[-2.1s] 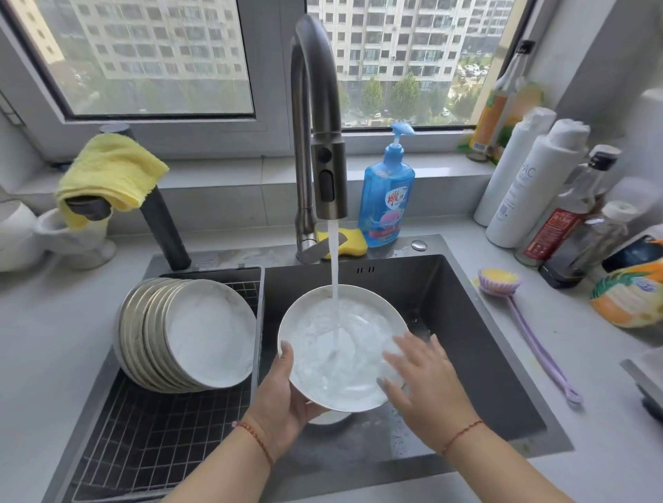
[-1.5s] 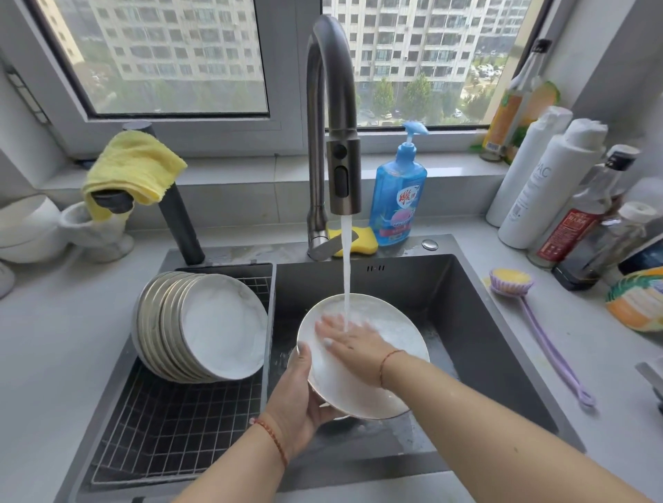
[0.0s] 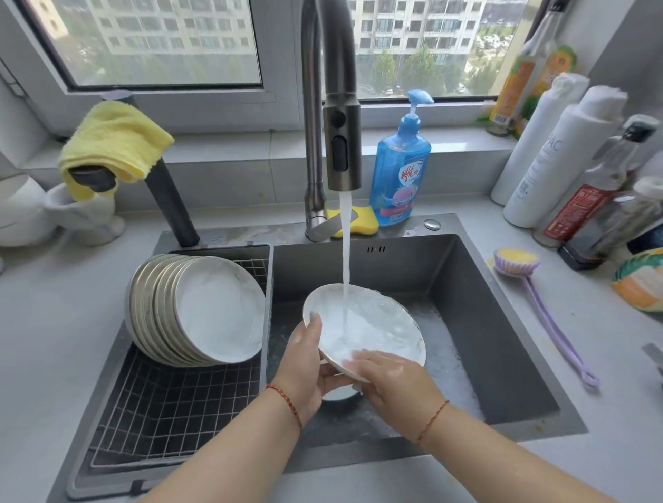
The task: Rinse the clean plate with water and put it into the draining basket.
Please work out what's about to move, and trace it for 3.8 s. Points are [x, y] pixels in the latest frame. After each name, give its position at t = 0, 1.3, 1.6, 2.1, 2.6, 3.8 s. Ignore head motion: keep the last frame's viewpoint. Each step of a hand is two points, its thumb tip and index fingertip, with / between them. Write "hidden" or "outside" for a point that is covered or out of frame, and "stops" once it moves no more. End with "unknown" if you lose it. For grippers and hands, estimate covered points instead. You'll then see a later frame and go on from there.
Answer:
white gold-rimmed plate: [365, 332] [364, 306] [355, 305] [338, 322] [339, 346] [353, 329]
left hand: [317, 312]/[332, 320] [305, 296]/[321, 302] [313, 288]/[332, 289] [331, 308]/[330, 301] [358, 341]/[346, 327] [325, 310]/[322, 318]
right hand: [359, 394]/[348, 383] [419, 293]/[395, 280] [408, 297]/[385, 286] [385, 315]/[367, 318] [336, 300]/[316, 298] [397, 316]/[378, 307]

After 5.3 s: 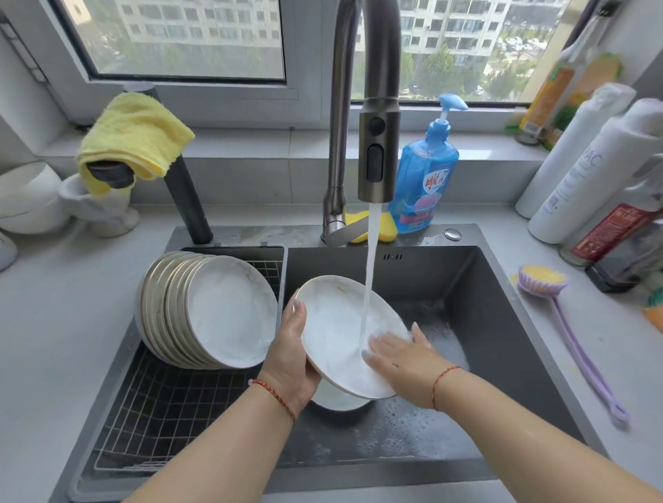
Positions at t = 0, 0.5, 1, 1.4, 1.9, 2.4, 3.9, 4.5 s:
white gold-rimmed plate: [352, 336] [353, 332] [353, 328] [354, 325] [379, 326] [381, 334] [284, 300] [228, 304]

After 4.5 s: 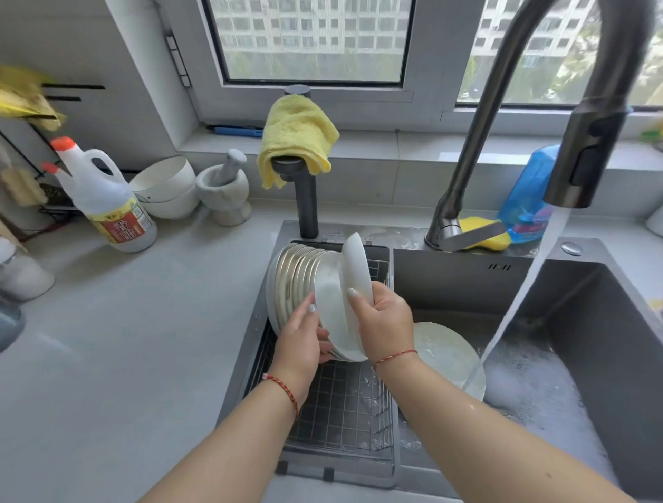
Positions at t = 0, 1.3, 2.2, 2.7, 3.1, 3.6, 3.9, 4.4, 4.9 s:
white gold-rimmed plate: [443, 365] [443, 365] [443, 365] [455, 364] [464, 367] [502, 368] [509, 360] stops
left hand: [314, 305]/[320, 286] [437, 374]/[429, 352] [464, 380]/[456, 363] [426, 345]/[424, 360] [418, 356]/[419, 371] [433, 352]/[445, 364] [434, 334]/[449, 344] [436, 331]/[448, 345] [433, 328]/[449, 336]
right hand: [351, 287]/[347, 291] [471, 394]/[473, 410] [479, 388]/[473, 399] [482, 395]/[475, 394] [498, 392]/[487, 389] [542, 406]/[525, 398] [552, 385]/[538, 377] [480, 393]/[449, 378] [499, 347]/[481, 328]

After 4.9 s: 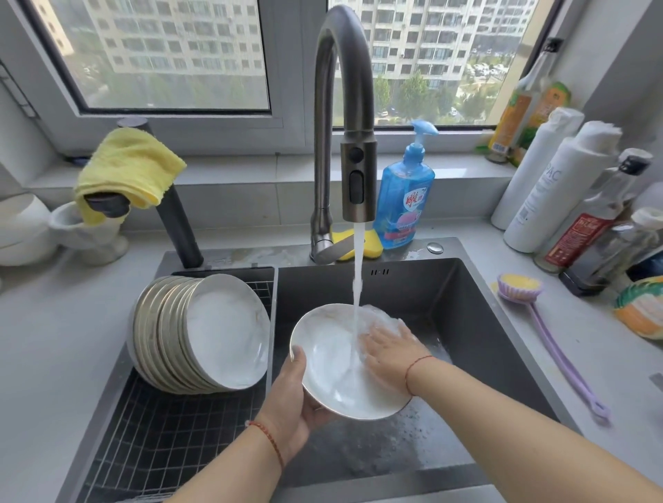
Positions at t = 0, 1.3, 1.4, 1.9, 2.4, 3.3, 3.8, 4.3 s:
white gold-rimmed plate: [351, 361] [357, 345] [363, 348] [350, 349] [367, 347] [363, 342] [371, 379] [366, 355]
left hand: [300, 342]/[323, 346] [298, 328]/[327, 341] [302, 327]/[332, 332] [299, 327]/[323, 330] [306, 321]/[338, 327] [336, 324]/[338, 323] [325, 311]/[336, 335] [308, 320]/[329, 332]
right hand: [368, 349]/[358, 333] [320, 387]/[299, 359] [315, 369]/[294, 337] [379, 363]/[381, 341] [323, 346]/[310, 319] [364, 385]/[350, 382] [381, 388]/[383, 393] [387, 347]/[381, 347]

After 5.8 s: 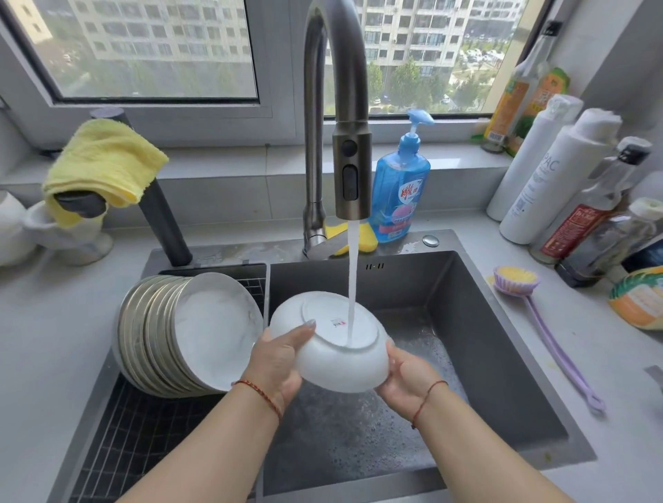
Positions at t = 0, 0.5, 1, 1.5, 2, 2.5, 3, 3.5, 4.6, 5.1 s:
white gold-rimmed plate: [331, 341] [340, 363] [338, 347] [321, 339] [321, 348] [316, 342] [327, 361] [245, 313] [209, 324] [219, 323]
left hand: [321, 327]/[309, 316] [331, 358]/[314, 335] [304, 344]/[311, 351] [282, 325]/[313, 348] [286, 330]/[301, 329] [297, 298]/[300, 306] [238, 319]/[255, 329] [163, 329]/[161, 303] [127, 329]/[167, 305] [228, 336]/[224, 315]
right hand: [377, 343]/[362, 344] [388, 358]/[364, 361] [337, 349]/[337, 340] [285, 364]/[266, 354] [346, 350]/[340, 329] [328, 399]/[316, 383] [331, 364]/[321, 360] [239, 321]/[229, 318] [172, 335]/[179, 363] [243, 358]/[240, 364]

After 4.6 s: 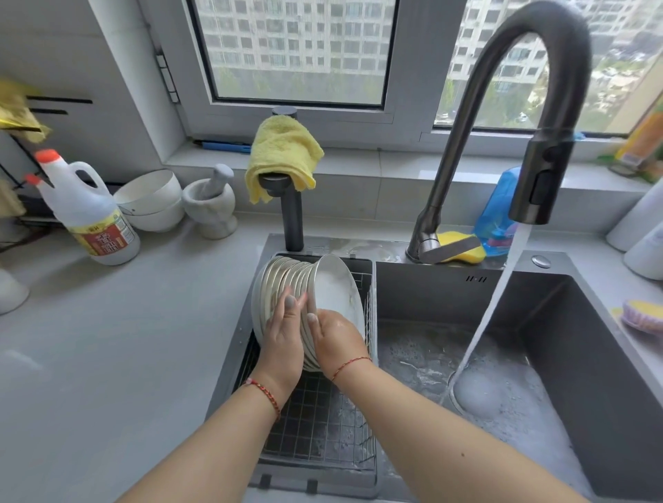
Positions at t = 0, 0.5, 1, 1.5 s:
left hand: [293, 296]/[306, 282] [367, 318]/[367, 298] [436, 354]/[430, 315] [446, 341]/[439, 307]
right hand: [309, 310]/[314, 336] [372, 342]/[377, 346] [497, 399]/[481, 388] [500, 286]/[493, 257]

